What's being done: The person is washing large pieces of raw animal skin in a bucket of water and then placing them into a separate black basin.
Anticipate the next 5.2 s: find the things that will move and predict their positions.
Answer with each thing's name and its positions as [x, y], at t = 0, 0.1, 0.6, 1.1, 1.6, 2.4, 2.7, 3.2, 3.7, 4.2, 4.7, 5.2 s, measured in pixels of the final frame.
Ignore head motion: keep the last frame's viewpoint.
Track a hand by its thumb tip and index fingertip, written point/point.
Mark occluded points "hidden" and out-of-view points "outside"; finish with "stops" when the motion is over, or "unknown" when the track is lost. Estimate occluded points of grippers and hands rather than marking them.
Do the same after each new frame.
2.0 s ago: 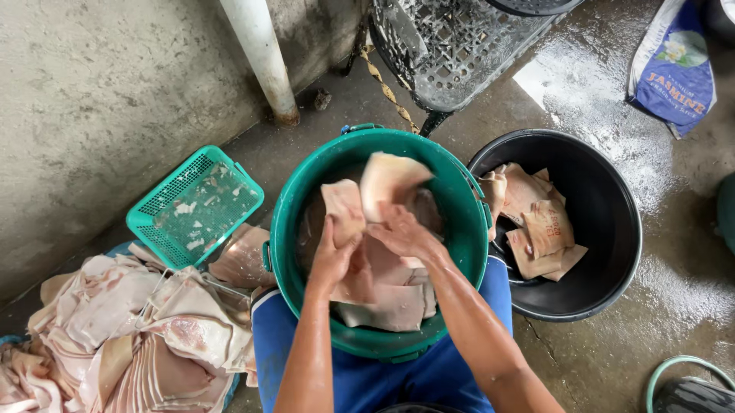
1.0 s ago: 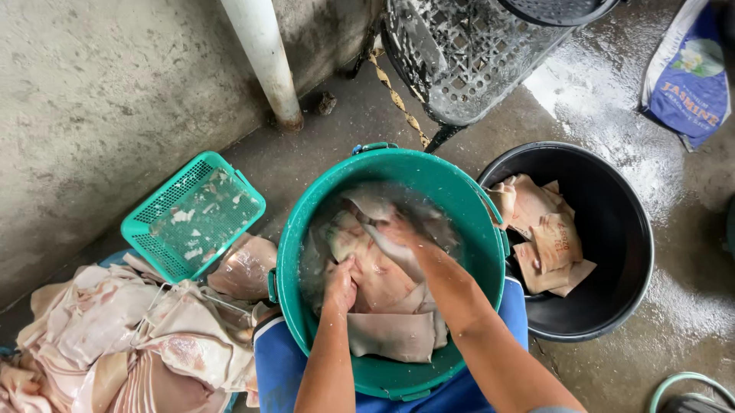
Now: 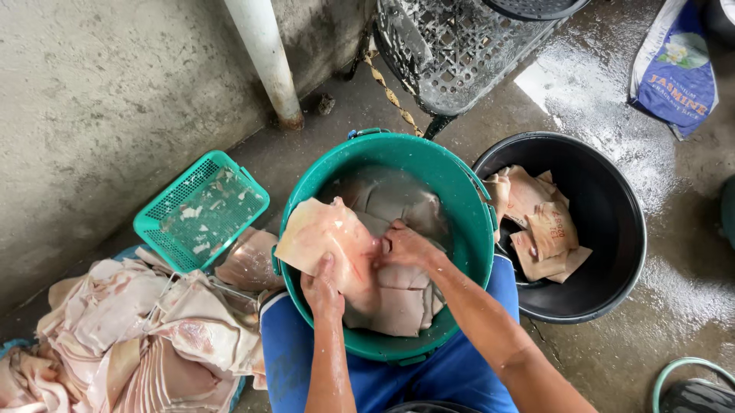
pinkish raw skin sheets: [331, 244] [330, 246] [334, 239] [349, 234] [363, 256] [359, 267] [366, 268] [370, 292] [371, 283] [367, 266] [372, 236] [364, 257]
ragged whitish skin piece: hidden hidden [392, 276] [430, 253] [383, 215] [383, 236] [391, 232] [376, 220] [389, 221] [404, 212] hidden hidden
left hand: [330, 255]/[321, 245] [328, 250]/[319, 241] [327, 237]/[323, 228] [325, 230]/[330, 224] [338, 234]/[339, 233] [343, 237]/[333, 233] [345, 236]/[332, 231] [346, 243]/[339, 239] [342, 245]/[337, 241] [345, 243]/[336, 241] [350, 251]/[349, 241] [321, 262]/[342, 246]
right hand: [379, 265]/[387, 239] [376, 265]/[386, 225] [384, 256]/[388, 238] [421, 250]/[428, 242] [390, 221]/[389, 206] [379, 231]/[371, 221] [369, 236]/[365, 224] [410, 220]/[412, 201] [375, 227]/[374, 219] [380, 225]/[393, 208] [411, 240]/[407, 225] [395, 262]/[391, 248]

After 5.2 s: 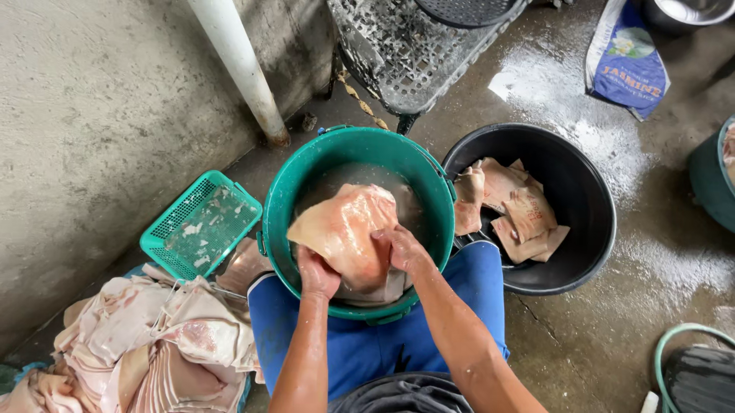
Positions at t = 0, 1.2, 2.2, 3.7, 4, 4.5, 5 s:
pinkish raw skin sheets: [347, 233] [353, 229] [369, 214] [367, 223] [365, 190] [364, 190] [361, 218]
left hand: [305, 237]/[325, 223] [338, 246]/[334, 234] [347, 233]/[345, 218] [348, 228]/[347, 213] [340, 218]/[339, 201] [337, 215]/[335, 195] [340, 224]/[336, 203]
right hand: [377, 235]/[374, 225] [377, 238]/[381, 211] [395, 230]/[399, 200] [397, 237]/[404, 204] [407, 217]/[413, 190] [411, 216]/[419, 186] [402, 230]/[409, 197]

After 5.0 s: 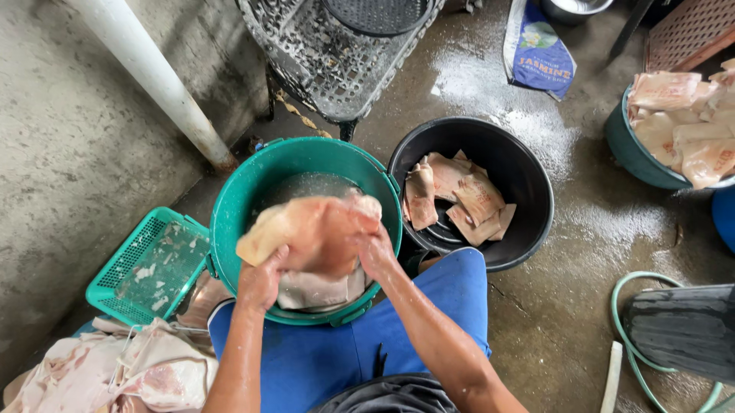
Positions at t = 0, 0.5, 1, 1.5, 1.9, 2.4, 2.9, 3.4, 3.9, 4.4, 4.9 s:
pinkish raw skin sheets: [314, 234] [320, 235] [340, 203] [473, 208] [499, 237] [462, 216] stops
pale rectangular skin piece: hidden hidden hidden [357, 236] [357, 236] [357, 236] [357, 236] [286, 277] [289, 287] [285, 298] [279, 307]
left hand: [285, 244]/[279, 223] [291, 244]/[283, 225] [311, 212]/[304, 192] [456, 193]/[460, 180] [491, 212]/[491, 208] [467, 226]/[451, 211] [409, 221]/[404, 205] [319, 322]/[286, 288] [339, 303]/[285, 288] [310, 276]/[297, 282] [274, 258]/[288, 278]
right hand: [352, 238]/[353, 205] [358, 245]/[357, 211] [382, 220]/[386, 186] [503, 236]/[530, 214] [529, 258]/[556, 240] [503, 269]/[514, 267] [453, 222]/[452, 213] [322, 287]/[333, 245] [326, 277]/[332, 249] [335, 274]/[333, 262] [290, 298]/[283, 309]

